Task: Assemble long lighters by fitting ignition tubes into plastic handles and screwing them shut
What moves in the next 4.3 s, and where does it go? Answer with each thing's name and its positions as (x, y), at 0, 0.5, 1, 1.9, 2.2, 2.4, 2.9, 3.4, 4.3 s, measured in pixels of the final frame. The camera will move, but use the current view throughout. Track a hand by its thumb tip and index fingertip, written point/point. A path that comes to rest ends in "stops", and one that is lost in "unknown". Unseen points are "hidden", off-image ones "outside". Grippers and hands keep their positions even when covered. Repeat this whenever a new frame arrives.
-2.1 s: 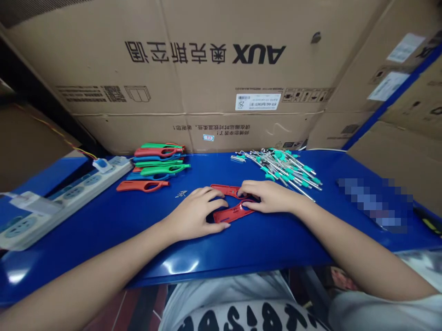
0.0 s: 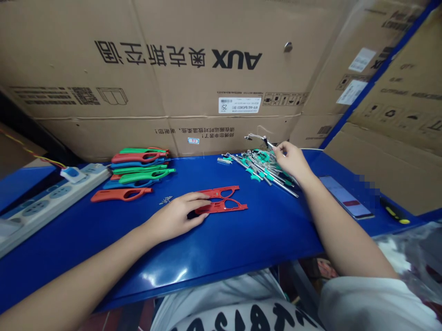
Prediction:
metal ignition tube with wires and green tip: (276, 150) (269, 156) (268, 155) (260, 159) (245, 176) (243, 182) (246, 198) (245, 192) (250, 204)
left hand: (207, 213)/(214, 206) (224, 196)/(228, 185) (256, 147)/(253, 145) (233, 163)/(234, 156) (210, 188)/(210, 174) (206, 191)/(206, 180) (209, 199)/(211, 199) (211, 199)/(213, 199) (216, 207)/(222, 205)
right hand: (274, 149)/(275, 155) (266, 156)/(267, 162) (266, 156)/(266, 161) (261, 158)/(261, 165) (248, 179)/(249, 181) (247, 183)/(248, 190) (247, 199)/(251, 202) (246, 198)/(247, 198) (253, 208)/(256, 206)

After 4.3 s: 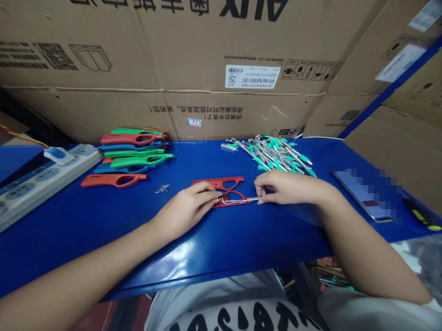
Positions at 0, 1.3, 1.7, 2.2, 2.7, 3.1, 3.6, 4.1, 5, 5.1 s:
metal ignition tube with wires and green tip: (257, 199) (250, 201) (248, 200) stops
left hand: (218, 201)/(225, 198) (214, 203)/(220, 200) (212, 205)/(219, 201) (210, 202)/(221, 199) (209, 206)/(213, 207) (213, 212)/(214, 211) (212, 214)/(219, 206) stops
right hand: (259, 202)/(264, 201) (239, 207)/(237, 206) (234, 208)/(229, 205) (231, 208)/(230, 206) (228, 208)/(231, 206) (231, 209)/(230, 206) (232, 203)/(232, 203) (237, 208)/(231, 200) (246, 205)/(238, 203) (246, 205)/(239, 202)

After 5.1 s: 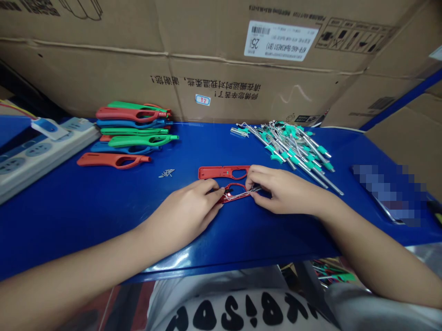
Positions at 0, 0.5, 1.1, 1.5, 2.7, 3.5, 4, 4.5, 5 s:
left hand: (220, 204)/(226, 195) (221, 204)/(226, 195) (231, 204)/(236, 196) (233, 200)/(232, 199) (235, 204)/(235, 205) (235, 204)/(231, 205) (238, 203)/(231, 205) (236, 205)/(232, 204) (229, 200)/(229, 203)
right hand: (257, 196)/(249, 193) (257, 198)/(249, 194) (255, 196)/(250, 194) (249, 198)/(250, 196) (246, 203)/(245, 201) (244, 203)/(245, 202) (243, 204)/(245, 201) (243, 203)/(246, 199) (246, 205)/(249, 203)

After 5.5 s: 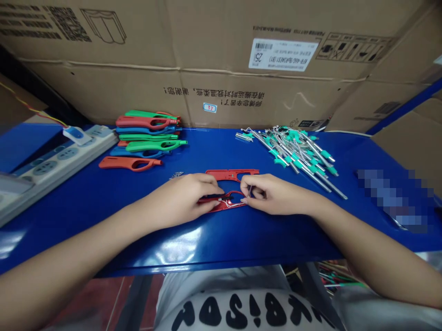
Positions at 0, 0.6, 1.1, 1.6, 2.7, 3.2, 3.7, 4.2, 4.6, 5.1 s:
metal ignition tube with wires and green tip: (257, 198) (260, 196) (266, 194) (269, 194) (261, 197) (261, 199) stops
left hand: (217, 202)/(225, 197) (220, 216)/(228, 203) (227, 210)/(236, 196) (229, 210)/(237, 200) (220, 209)/(238, 201) (217, 213)/(238, 208) (215, 214)/(237, 209) (214, 217)/(235, 211) (216, 215)/(240, 206) (212, 220)/(243, 207)
right hand: (245, 202)/(251, 199) (238, 196)/(252, 200) (238, 195)/(247, 200) (237, 195)/(249, 200) (247, 200)/(253, 200) (252, 200)/(251, 205) (248, 203)/(251, 203) (251, 201)/(254, 204) (248, 204)/(256, 204) (254, 200)/(256, 205)

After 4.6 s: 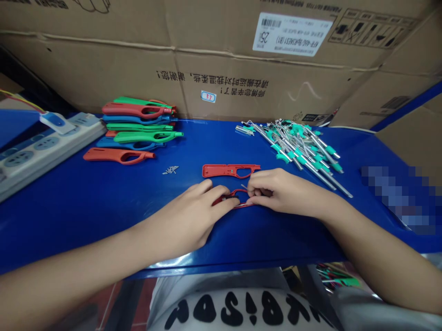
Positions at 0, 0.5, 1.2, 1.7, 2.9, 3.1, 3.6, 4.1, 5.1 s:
red plastic lighter handle half: (230, 200) (230, 200) (231, 201) (240, 193) (232, 198) (230, 197) (227, 194) (225, 195) (222, 195)
metal ignition tube with wires and green tip: (263, 198) (265, 198) (265, 198) (270, 195) (274, 194) (272, 194) (268, 195) (260, 195) (261, 193)
small green plastic trigger: hidden hidden hidden hidden (269, 160) (267, 156) (262, 155) (238, 187) (231, 191)
left hand: (213, 214)/(239, 204) (209, 218)/(242, 205) (207, 219)/(242, 204) (218, 207)/(244, 196) (230, 204)/(233, 201) (226, 201)/(230, 200) (224, 198)/(227, 200) (225, 205)/(226, 204) (223, 200)/(226, 192)
right hand: (248, 202)/(257, 202) (255, 198)/(257, 203) (255, 199)/(259, 204) (260, 202)/(261, 204) (270, 163)/(267, 161) (268, 160)/(271, 163) (268, 157)/(268, 161) (247, 188)/(247, 192) (240, 193)/(237, 197)

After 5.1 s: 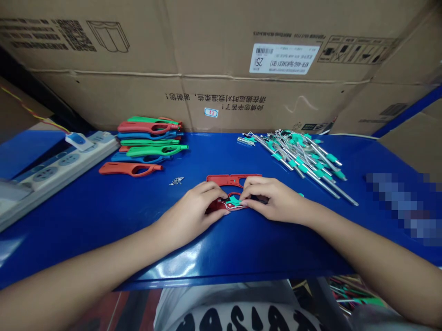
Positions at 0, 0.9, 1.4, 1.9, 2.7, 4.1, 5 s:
red plastic lighter handle half: (226, 205) (224, 207) (224, 206) (234, 206) (235, 204) (234, 204) (227, 204)
metal ignition tube with wires and green tip: (264, 202) (262, 204) (262, 204) (266, 204) (274, 202) stops
small green plastic trigger: (234, 200) (233, 202) (233, 202) (239, 206) (241, 201) (244, 202) hidden
small metal lighter part: hidden hidden hidden hidden hidden (297, 145) (237, 196)
left hand: (227, 210)/(229, 201) (228, 212)/(230, 203) (229, 212)/(229, 201) (234, 221)/(241, 198) (228, 211)/(236, 199) (230, 212)/(239, 195) (235, 205)/(234, 205)
right hand: (243, 203)/(241, 206) (245, 205)/(244, 209) (249, 209)/(243, 212) (252, 182)/(253, 185) (283, 154)/(286, 158) (294, 159)/(294, 149) (241, 199)/(241, 194)

